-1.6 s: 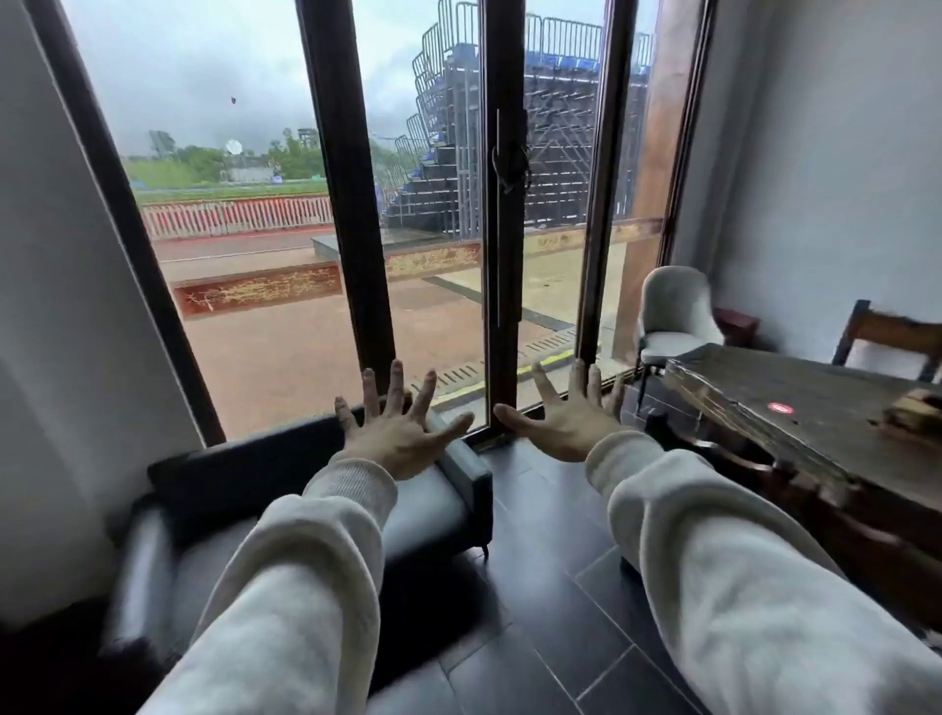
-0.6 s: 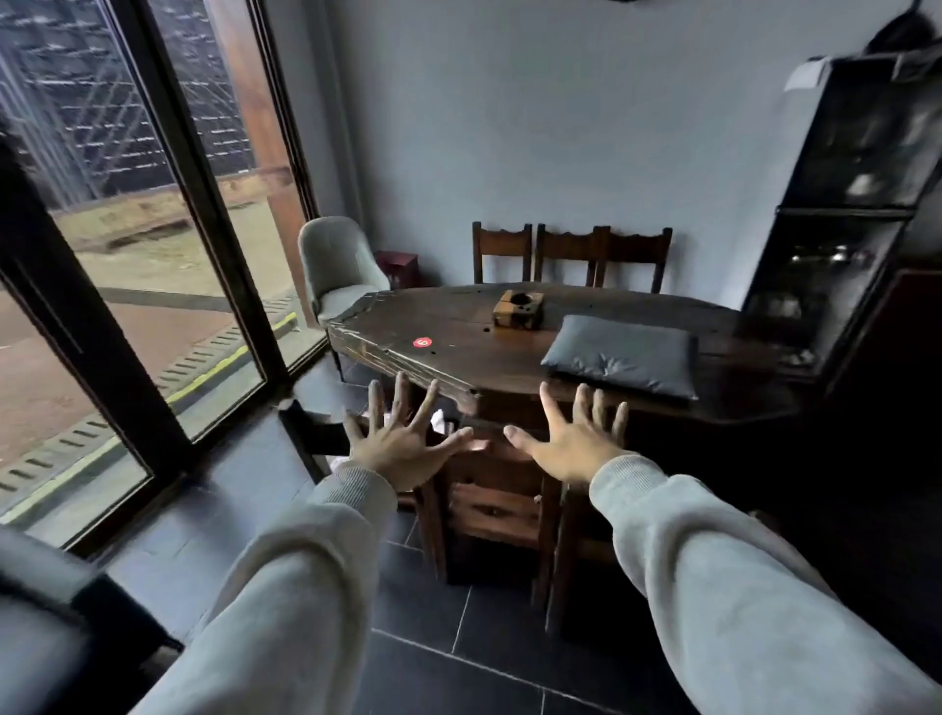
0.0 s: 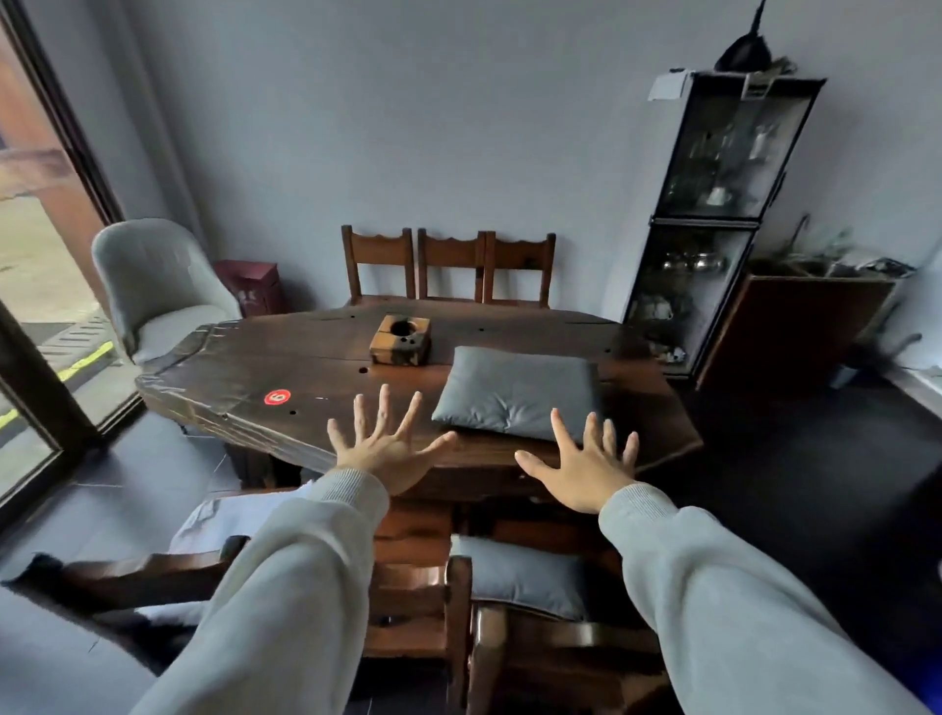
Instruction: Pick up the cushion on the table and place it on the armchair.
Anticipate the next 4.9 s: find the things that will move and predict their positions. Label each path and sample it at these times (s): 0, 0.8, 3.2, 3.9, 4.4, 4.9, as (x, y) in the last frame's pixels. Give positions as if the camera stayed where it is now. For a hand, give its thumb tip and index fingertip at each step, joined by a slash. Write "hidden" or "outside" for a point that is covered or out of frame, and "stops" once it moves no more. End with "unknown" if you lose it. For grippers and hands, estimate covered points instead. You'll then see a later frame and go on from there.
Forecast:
left hand: (455, 434)/(418, 391) (501, 380)/(474, 362) unknown
right hand: (520, 448)/(557, 409) (568, 382)/(590, 375) outside unknown

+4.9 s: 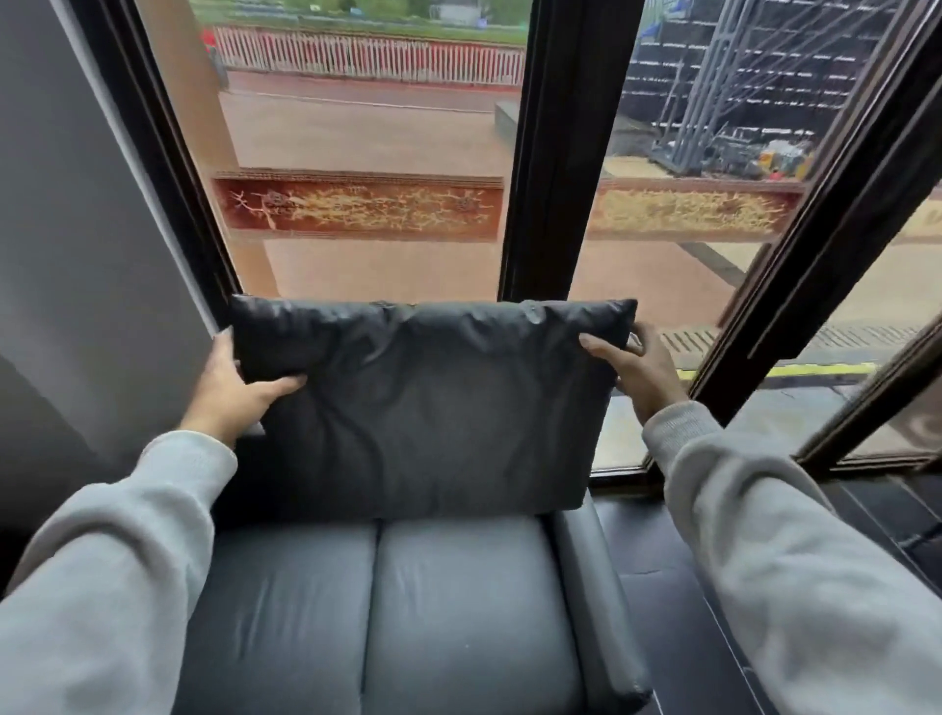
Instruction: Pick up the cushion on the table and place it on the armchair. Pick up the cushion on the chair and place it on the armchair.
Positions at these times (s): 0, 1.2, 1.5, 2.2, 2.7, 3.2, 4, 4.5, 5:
large dark grey leather cushion: (430, 408) (462, 473) (486, 469) stops
left hand: (305, 379)/(263, 329) (412, 445)/(387, 421) (419, 441)/(396, 416) (612, 431)/(590, 363) outside unknown
right hand: (579, 341)/(601, 327) (527, 434)/(533, 425) (529, 423)/(546, 398) (664, 437)/(714, 396) outside unknown

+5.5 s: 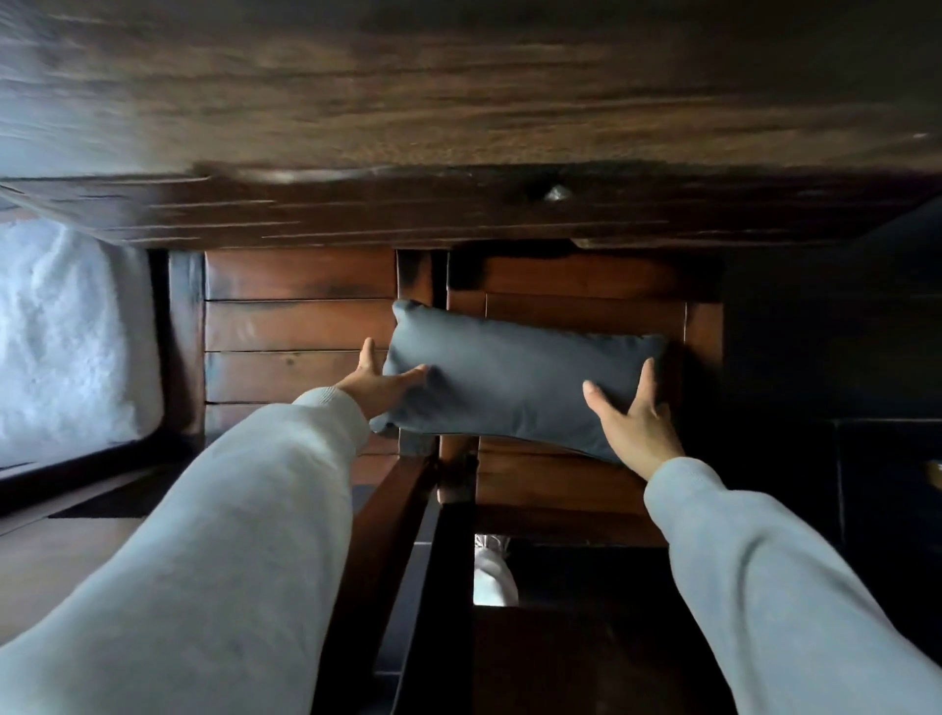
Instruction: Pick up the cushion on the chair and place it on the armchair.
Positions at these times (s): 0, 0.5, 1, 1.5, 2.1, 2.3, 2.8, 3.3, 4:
small narrow grey cushion: (515, 383) (526, 365) (1, 243) hidden hidden hidden hidden hidden hidden
left hand: (428, 367)/(369, 344) (428, 365)/(365, 327) outside unknown
right hand: (586, 382)/(651, 359) (613, 383)/(730, 332) (419, 321)/(773, 120) unknown

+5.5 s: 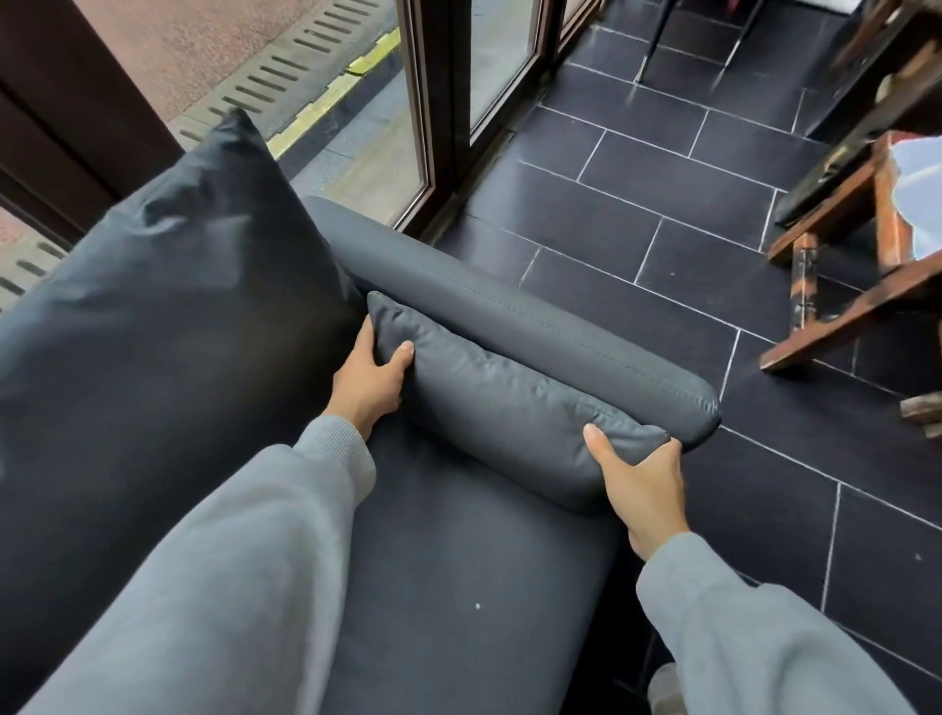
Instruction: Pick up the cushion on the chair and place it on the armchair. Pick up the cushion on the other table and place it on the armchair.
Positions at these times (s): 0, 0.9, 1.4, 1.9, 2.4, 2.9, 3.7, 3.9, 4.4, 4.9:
small narrow grey cushion: (508, 408) (527, 418) stops

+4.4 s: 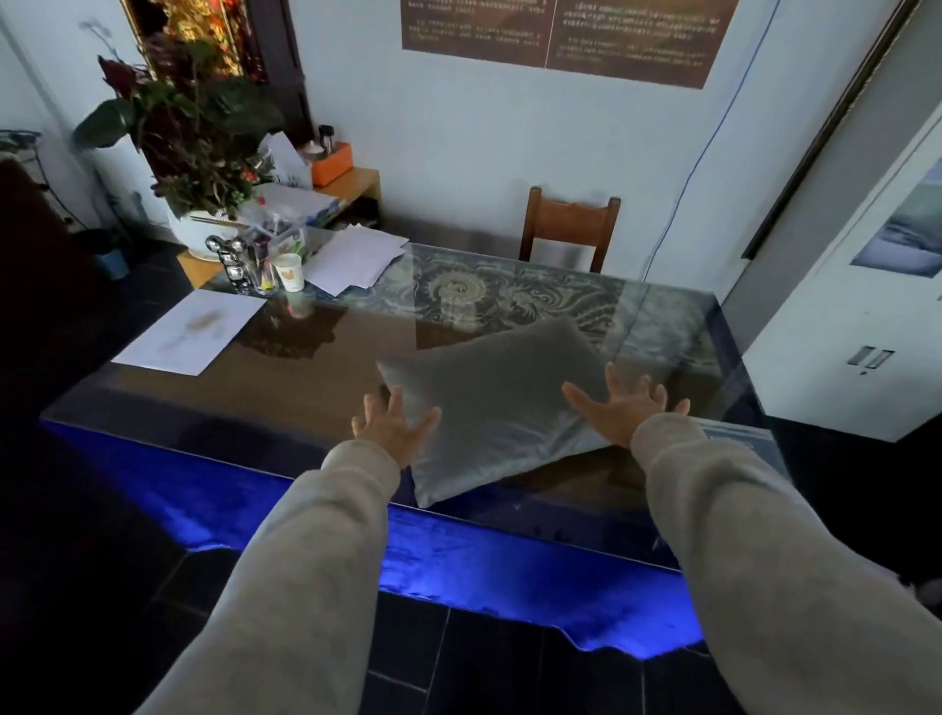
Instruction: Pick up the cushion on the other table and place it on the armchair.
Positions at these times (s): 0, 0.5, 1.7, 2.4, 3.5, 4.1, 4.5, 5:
large grey leather cushion with zipper: (497, 407) (506, 402) (223, 556) hidden hidden hidden hidden hidden
left hand: (436, 410)/(396, 387) (448, 406)/(402, 401) (64, 670)/outside unknown
right hand: (560, 385)/(605, 362) (551, 362)/(579, 353) (246, 442)/(302, 395) unknown

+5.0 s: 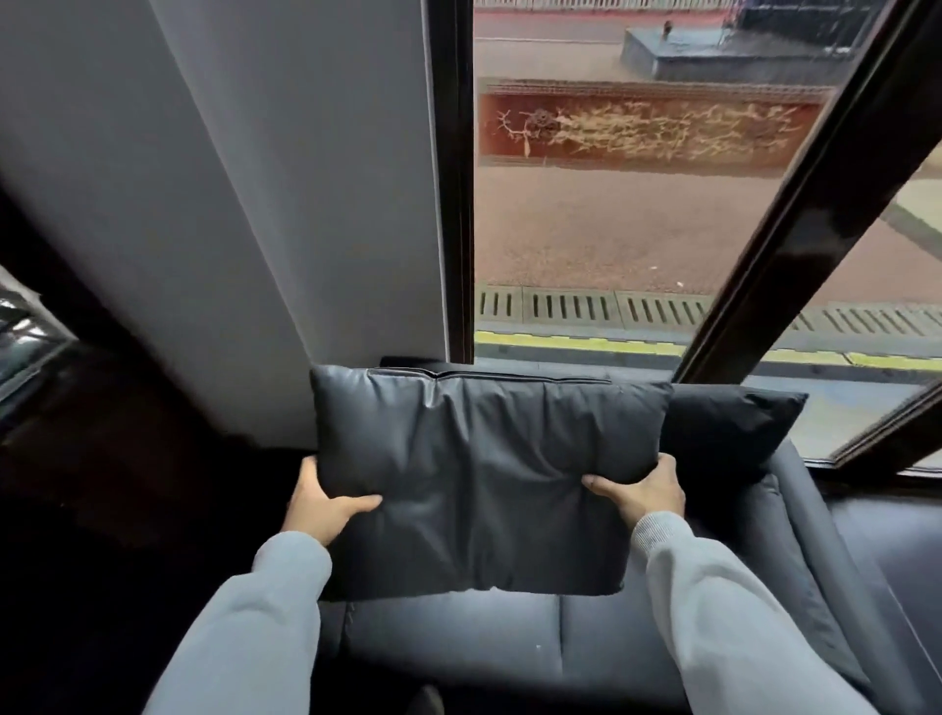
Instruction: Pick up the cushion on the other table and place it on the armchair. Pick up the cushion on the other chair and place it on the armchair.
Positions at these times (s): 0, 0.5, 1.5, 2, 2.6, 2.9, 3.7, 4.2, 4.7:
large grey leather cushion with zipper: (483, 481) (458, 401) (458, 420) (458, 420) (458, 420) (458, 420) hidden hidden hidden
left hand: (381, 505)/(341, 465) (396, 408)/(370, 393) (408, 426)/(383, 419) (469, 453)/(433, 413) outside unknown
right hand: (583, 478)/(639, 461) (523, 418)/(562, 408) (514, 446)/(551, 450) (484, 437)/(508, 391) outside unknown

